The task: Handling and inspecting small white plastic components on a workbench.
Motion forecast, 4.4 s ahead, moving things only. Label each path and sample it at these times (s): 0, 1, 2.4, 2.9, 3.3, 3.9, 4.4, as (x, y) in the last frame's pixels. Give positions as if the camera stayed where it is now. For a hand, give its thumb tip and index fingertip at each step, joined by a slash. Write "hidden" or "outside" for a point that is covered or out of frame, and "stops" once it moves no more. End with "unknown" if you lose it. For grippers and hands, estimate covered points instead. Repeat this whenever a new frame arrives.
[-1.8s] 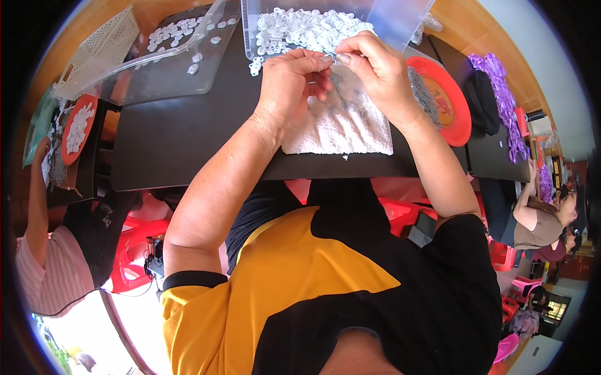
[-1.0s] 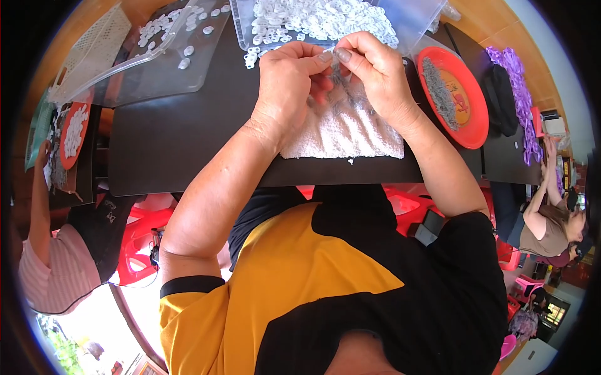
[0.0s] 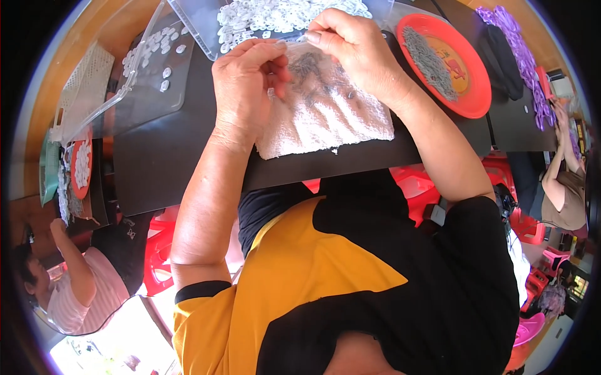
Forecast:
small white plastic component: (285, 43) hidden hidden hidden hidden (297, 39) (300, 41)
left hand: (279, 45)/(284, 51) (266, 46)/(270, 50) unknown
right hand: (313, 41)/(312, 39) (360, 60)/(354, 61) (360, 46)/(346, 47) (353, 53)/(348, 52) (341, 56)/(336, 54) (313, 34)/(302, 30) (314, 40)/(304, 33)

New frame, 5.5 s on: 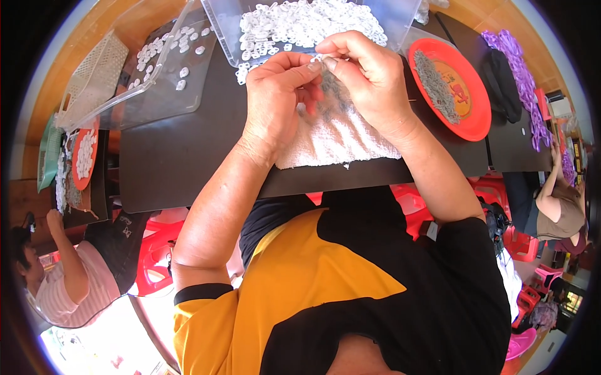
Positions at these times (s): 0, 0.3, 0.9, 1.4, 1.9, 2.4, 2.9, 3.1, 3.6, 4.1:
small white plastic component: (318, 58) (317, 57) (315, 66) (315, 62) (316, 63) (318, 71) (314, 69) (315, 69) (315, 70) (308, 60)
right hand: (335, 60)/(328, 52) (333, 64)/(326, 50) (335, 66)/(321, 57) (337, 63)/(322, 49) (338, 66)/(321, 55) (337, 71)/(320, 63) (331, 69)/(318, 53) (332, 68)/(317, 54) (330, 69)/(315, 58) (331, 62)/(322, 48)

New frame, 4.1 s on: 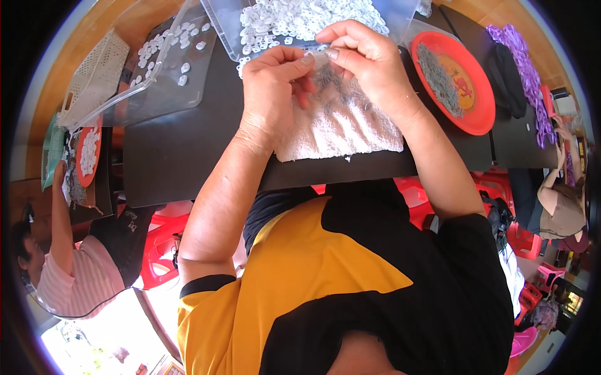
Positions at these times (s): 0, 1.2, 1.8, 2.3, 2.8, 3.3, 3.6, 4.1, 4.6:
left hand: (308, 57)/(309, 61) (508, 25)/(493, 17) outside (345, 21)/(343, 9) (317, 96)/(315, 90) (320, 101)/(319, 96) (300, 90)/(305, 93) (292, 86)/(286, 81) (268, 40)/(266, 39)
right hand: (332, 55)/(322, 41) (355, 51)/(345, 44) (318, 99)/(310, 97) (361, 41)/(346, 28) (334, 81)/(318, 64) (333, 86)/(319, 74) (323, 90)/(315, 80) (338, 61)/(340, 56) (338, 67)/(343, 66)

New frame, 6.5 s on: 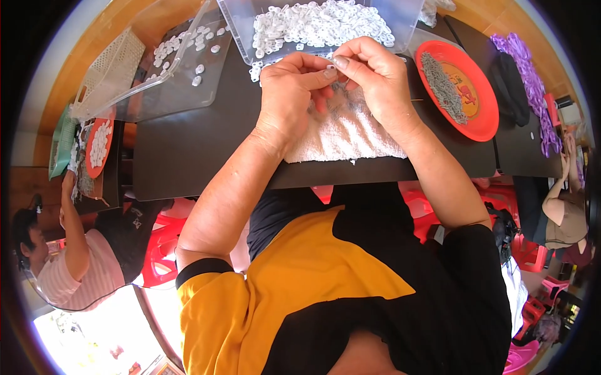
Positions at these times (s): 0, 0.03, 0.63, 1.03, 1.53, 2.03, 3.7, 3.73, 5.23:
small white plastic buckle base: (331, 66) (330, 65) (327, 64) (325, 65) (329, 63) (307, 56) hidden hidden (321, 61)
small white plastic buckle cover: hidden hidden hidden hidden hidden hidden (318, 16) (328, 21) (339, 53)
left hand: (331, 70)/(329, 67) (330, 69)/(328, 66) (325, 67)/(325, 66) (325, 67)/(321, 65) (328, 68)/(328, 71) (306, 59)/(307, 63) (317, 73)/(317, 78) (314, 73)/(314, 78) (319, 63)/(320, 67)
right hand: (339, 61)/(338, 60) (340, 60)/(339, 60) (340, 67)/(342, 63) (337, 67)/(337, 65) (340, 66)/(341, 64) (353, 51)/(356, 52) (320, 18)/(323, 15) (330, 23)/(334, 20) (345, 54)/(342, 52)

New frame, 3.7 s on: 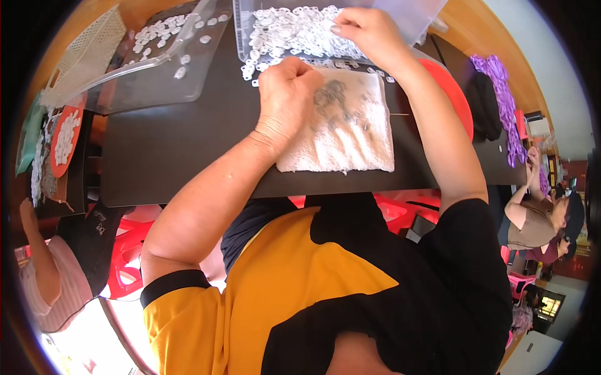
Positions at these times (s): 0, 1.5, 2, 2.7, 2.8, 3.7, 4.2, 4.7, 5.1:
small white plastic buckle base: hidden (328, 68) (334, 69) (329, 78) (329, 76) (336, 68) (341, 71) (345, 81) (343, 85)
small white plastic buckle cover: (333, 28) (346, 63) (338, 66) (332, 76) (332, 75) (338, 67) (341, 70) (345, 81) (343, 85)
left hand: (314, 78)/(313, 84) (326, 71)/(324, 74) (332, 72)/(330, 76) (327, 80)/(327, 85) (328, 79)/(328, 84) (329, 73)/(328, 78) (344, 80)/(336, 70) (351, 93)/(343, 71) (351, 95)/(342, 76)
right hand: (335, 30)/(339, 28) (352, 65)/(348, 63) (352, 73)/(349, 65) (343, 76)/(339, 73) (343, 79)/(337, 75) (349, 68)/(342, 60) (354, 68)/(345, 59) (357, 72)/(349, 79) (351, 78)/(349, 95)

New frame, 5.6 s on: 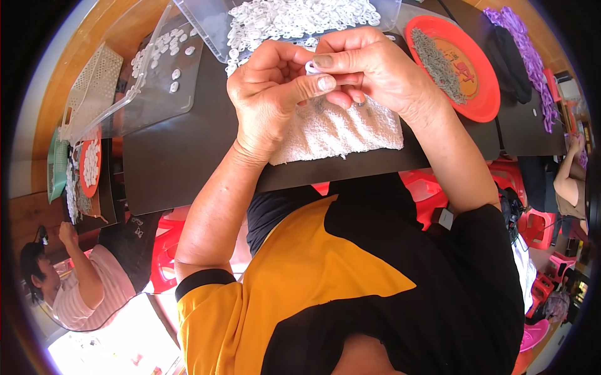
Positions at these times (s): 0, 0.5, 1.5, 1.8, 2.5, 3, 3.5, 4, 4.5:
small white plastic buckle base: (314, 68) (315, 74) (319, 67) (322, 65) (322, 66) (319, 68) (322, 64) (319, 54) (319, 51)
small white plastic buckle cover: (314, 68) (315, 74) (319, 67) (322, 65) (322, 66) (319, 68) (322, 64) (319, 54) (319, 51)
left hand: (327, 78)/(311, 62) (330, 89)/(310, 69) (328, 79)/(313, 56) (327, 77)/(313, 57) (331, 78)/(318, 54) (326, 80)/(311, 64) (329, 77)/(314, 62) (323, 66)/(316, 58) (306, 47)/(320, 62)
right hand: (316, 55)/(322, 75) (316, 64)/(324, 82) (322, 57)/(329, 74) (326, 55)/(334, 71) (324, 54)/(334, 70) (324, 57)/(326, 70) (329, 54)/(333, 66) (330, 43)/(331, 61) (331, 53)/(326, 49)

